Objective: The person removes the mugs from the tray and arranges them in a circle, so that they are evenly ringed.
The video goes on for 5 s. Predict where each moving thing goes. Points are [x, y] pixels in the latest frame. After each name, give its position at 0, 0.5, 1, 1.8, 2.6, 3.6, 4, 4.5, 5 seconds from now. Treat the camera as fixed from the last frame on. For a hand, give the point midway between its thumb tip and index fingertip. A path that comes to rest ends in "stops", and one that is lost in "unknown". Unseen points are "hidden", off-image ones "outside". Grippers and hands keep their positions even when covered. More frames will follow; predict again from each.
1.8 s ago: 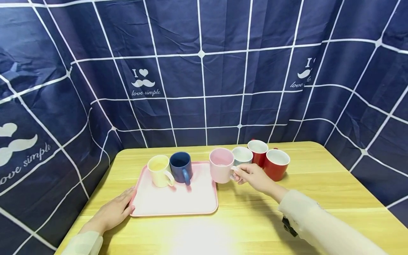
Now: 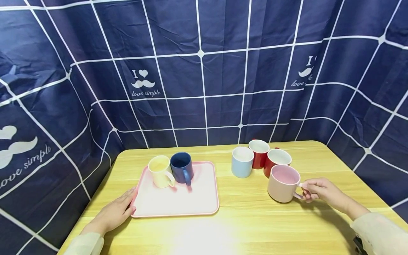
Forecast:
right hand: [311, 192] [313, 192] [312, 191] [313, 176] [304, 125] [234, 132] [216, 149] [199, 171] [191, 179]

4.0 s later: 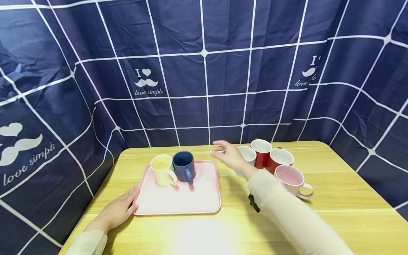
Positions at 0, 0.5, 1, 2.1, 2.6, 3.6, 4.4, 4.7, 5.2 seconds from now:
dark blue mug: [184, 166] [184, 166] [184, 166] [184, 164] [193, 159] [228, 168] [240, 177] [243, 177] [244, 178]
right hand: [218, 149] [202, 170] [193, 178] [193, 174] [206, 169] [245, 180] [260, 190] [262, 190] [265, 190]

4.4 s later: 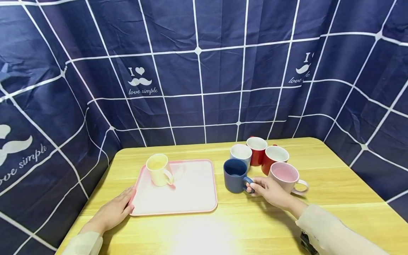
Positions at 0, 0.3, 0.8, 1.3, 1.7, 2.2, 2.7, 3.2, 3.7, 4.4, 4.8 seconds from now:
right hand: [255, 188] [258, 187] [260, 187] [262, 185] [263, 183] [260, 170] [253, 148] [224, 136] [201, 147] [180, 170] [172, 178]

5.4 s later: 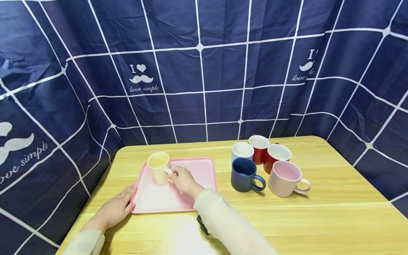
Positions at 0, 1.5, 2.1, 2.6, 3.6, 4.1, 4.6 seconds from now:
pale yellow mug: [159, 167] [191, 164] [220, 178] [241, 190] [266, 198] [269, 192] [268, 190]
right hand: [174, 177] [214, 173] [246, 187] [271, 199] [299, 207] [300, 203] [297, 201]

